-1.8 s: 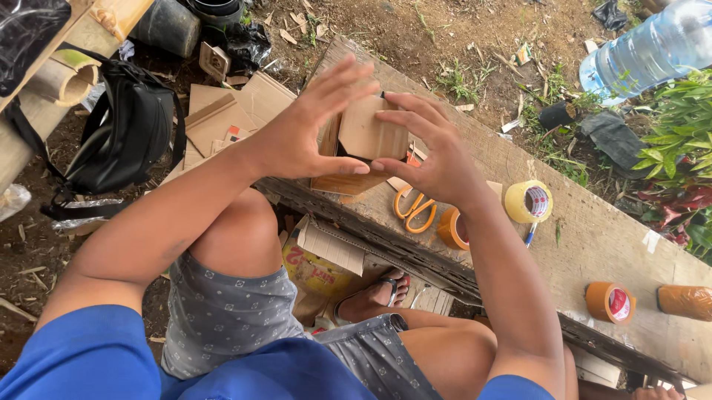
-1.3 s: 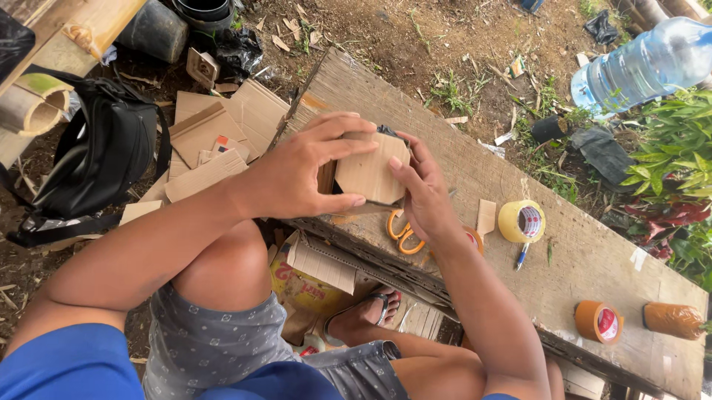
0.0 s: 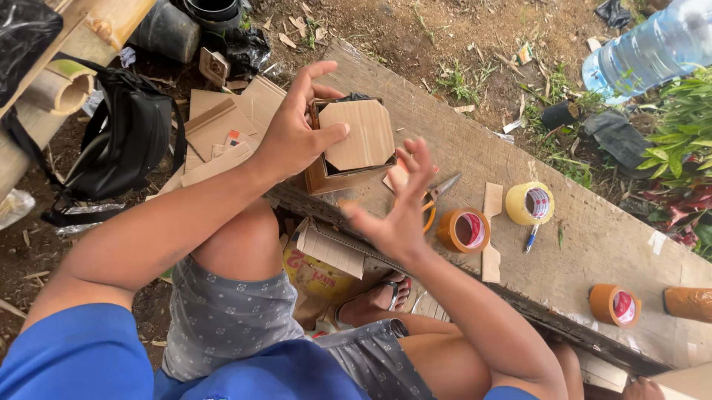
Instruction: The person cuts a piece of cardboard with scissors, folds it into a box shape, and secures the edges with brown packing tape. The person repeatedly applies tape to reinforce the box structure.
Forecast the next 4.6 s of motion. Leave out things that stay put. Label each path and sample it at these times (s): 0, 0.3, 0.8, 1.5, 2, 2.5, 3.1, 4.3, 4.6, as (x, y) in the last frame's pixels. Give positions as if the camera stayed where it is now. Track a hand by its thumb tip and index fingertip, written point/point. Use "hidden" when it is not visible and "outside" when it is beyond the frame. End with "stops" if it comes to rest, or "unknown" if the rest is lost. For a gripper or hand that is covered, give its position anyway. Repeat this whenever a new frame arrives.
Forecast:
octagonal cardboard lid: (356, 134) (357, 120) (368, 143) (359, 130) (361, 131) (363, 136) (361, 134) (364, 102) (371, 107)
tape-wrapped cardboard box: (343, 153) (344, 147) (354, 159) (351, 151) (354, 151) (354, 156) (348, 158) (351, 135) (356, 141)
left hand: (345, 132)/(336, 70) (353, 133)/(335, 65) (358, 192)/(355, 83) (356, 168)/(360, 103) (358, 182)/(361, 106) (338, 186)/(357, 147) (354, 171)/(362, 117) (372, 162)/(354, 72) (379, 144)/(373, 68)
right hand: (351, 198)/(415, 136) (330, 169)/(377, 106) (362, 189)/(371, 128) (386, 131)/(390, 103) (375, 123)/(381, 104) (376, 131)/(385, 112) (374, 129)/(384, 107) (378, 91)/(383, 73) (392, 95)/(401, 76)

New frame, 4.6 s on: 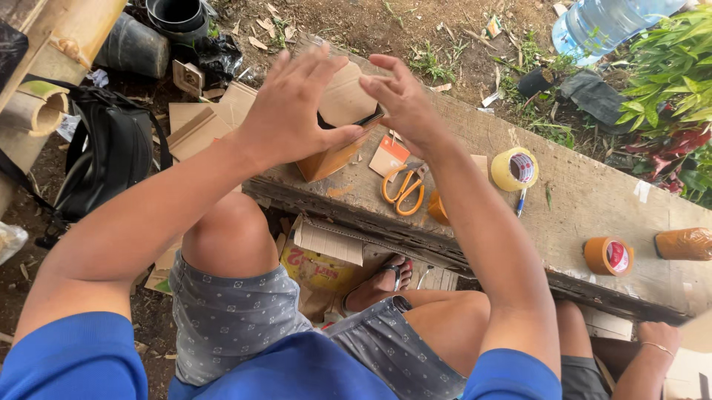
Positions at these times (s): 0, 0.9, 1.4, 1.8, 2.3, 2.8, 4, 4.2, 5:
large brown packing tape roll: (441, 207) (441, 207) (441, 207) (441, 207) (473, 211) (518, 169) (496, 172) (490, 173) (430, 236)
left hand: (358, 131)/(342, 55) (354, 138)/(331, 38) (358, 135)/(332, 36) unknown
right hand: (366, 80)/(374, 60) (346, 153)/(349, 112) (438, 111)/(414, 71) (515, 160)/(519, 162) (457, 238)/(465, 218) (461, 196)/(476, 184) (431, 191)/(454, 185) (427, 195)/(448, 188) (450, 206)/(456, 181)

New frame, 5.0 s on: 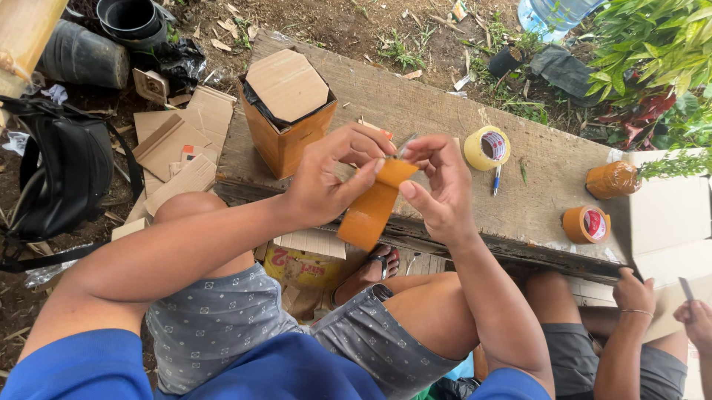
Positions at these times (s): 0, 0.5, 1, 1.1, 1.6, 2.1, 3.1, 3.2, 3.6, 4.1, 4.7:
large brown packing tape roll: (368, 211) (383, 203) (350, 221) (341, 235) (333, 258) (332, 250) (349, 253) (378, 250) (487, 147) (407, 137) (363, 153)
left hand: (375, 166)/(377, 159) (388, 196)/(387, 118) (387, 208)/(389, 190) (386, 213)/(383, 196) (385, 217)/(386, 203) (380, 209)/(388, 200) (416, 133)/(410, 125) (446, 89)/(441, 81) outside outside outside/(293, 14)
right hand: (405, 185)/(411, 160) (405, 170)/(406, 166) (388, 194)/(387, 187) (388, 198)/(386, 190) (392, 205)/(389, 196) (392, 205)/(389, 197) (462, 186)/(456, 161) (427, 214)/(448, 164) (404, 160)/(408, 128) (398, 145)/(409, 102) (365, 164)/(346, 142)

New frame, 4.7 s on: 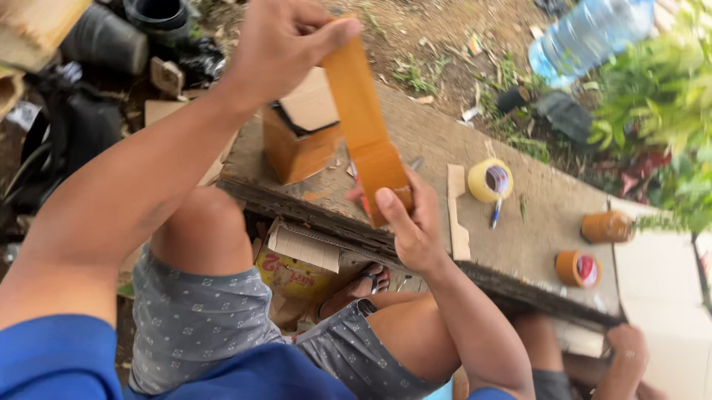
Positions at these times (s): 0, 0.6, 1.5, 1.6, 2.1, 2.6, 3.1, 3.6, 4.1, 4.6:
large brown packing tape roll: (385, 186) (348, 196) (345, 191) (345, 191) (345, 189) (364, 187) (359, 187) (346, 179) stops
left hand: (350, 26)/(329, 47) (303, 11)/(296, 27) (287, 37)/(285, 49) (287, 41)/(285, 56) (293, 57)/(288, 70) (312, 75)/(300, 93) (309, 88)/(294, 100) (292, 84)/(293, 93) (294, 92)/(314, 69) (332, 132)/(324, 48)
right hand: (382, 193)/(364, 169) (358, 182)/(346, 188) (351, 177)/(340, 183) (351, 180)/(339, 184) (353, 179)/(342, 183) (379, 171)/(368, 173) (379, 182)/(368, 186) (352, 172)/(344, 178) stops

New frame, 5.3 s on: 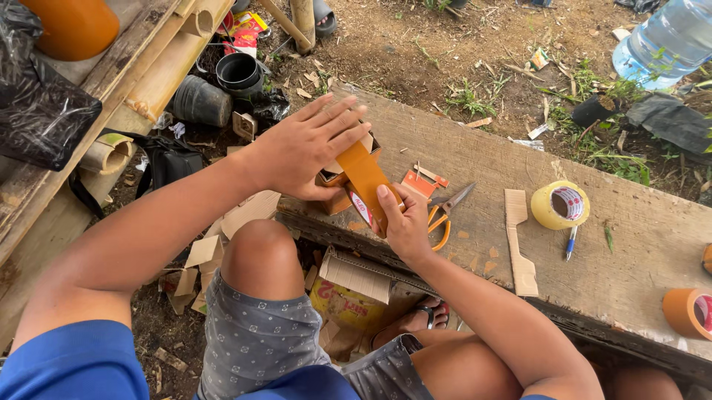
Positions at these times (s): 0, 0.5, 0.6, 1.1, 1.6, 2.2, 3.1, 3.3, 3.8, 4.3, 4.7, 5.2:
octagonal cardboard lid: (347, 148) (347, 148) (347, 148) (339, 128) (340, 123) (339, 122) (352, 129) (352, 125) (358, 137) stops
tape-wrapped cardboard box: (335, 173) (335, 173) (335, 173) (338, 156) (340, 151) (338, 148) (349, 147) (352, 144) (361, 154) stops
large brown packing tape roll: (373, 204) (370, 204) (370, 205) (369, 206) (367, 204) (372, 208) (374, 207) (375, 203) (361, 218) stops
left hand: (339, 188)/(365, 122) (337, 184)/(379, 145) (338, 181)/(380, 144) (345, 182)/(374, 145) (343, 176)/(374, 142) (334, 171)/(361, 146) (350, 120)/(357, 110) (350, 120)/(357, 109) (358, 119)/(369, 115) (360, 112)/(371, 115) (363, 116)/(361, 95) (367, 113)/(374, 108)
right hand: (384, 188)/(376, 206) (379, 184)/(370, 204) (379, 185)/(372, 204) (382, 182)/(369, 201) (377, 178)/(368, 197) (371, 190)/(364, 197) (352, 176)/(371, 96) (354, 177)/(365, 107) (362, 178)/(379, 115) (355, 178)/(380, 109) (349, 173)/(365, 113) (361, 176)/(363, 115)

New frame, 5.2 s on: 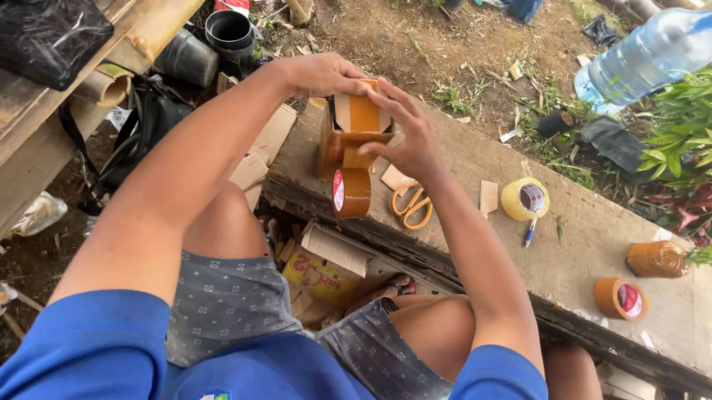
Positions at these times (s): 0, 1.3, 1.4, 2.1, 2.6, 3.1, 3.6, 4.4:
octagonal cardboard lid: (362, 108) hidden hidden hidden (380, 123) stops
orange-handled scissors: (416, 202) (416, 202) (416, 202) (416, 202) (416, 202) (416, 202) (427, 199) (437, 208)
left hand: (370, 90)/(375, 88) (395, 152)/(383, 73) (394, 155)/(385, 74) (416, 147)/(387, 72) (408, 155)/(388, 74) unknown
right hand: (357, 151)/(370, 90) (426, 149)/(423, 136) (408, 169)/(410, 154) (402, 166)/(403, 157) (410, 173)/(414, 158) (438, 186)/(440, 184) (437, 216)/(447, 213) (417, 195)/(421, 188)

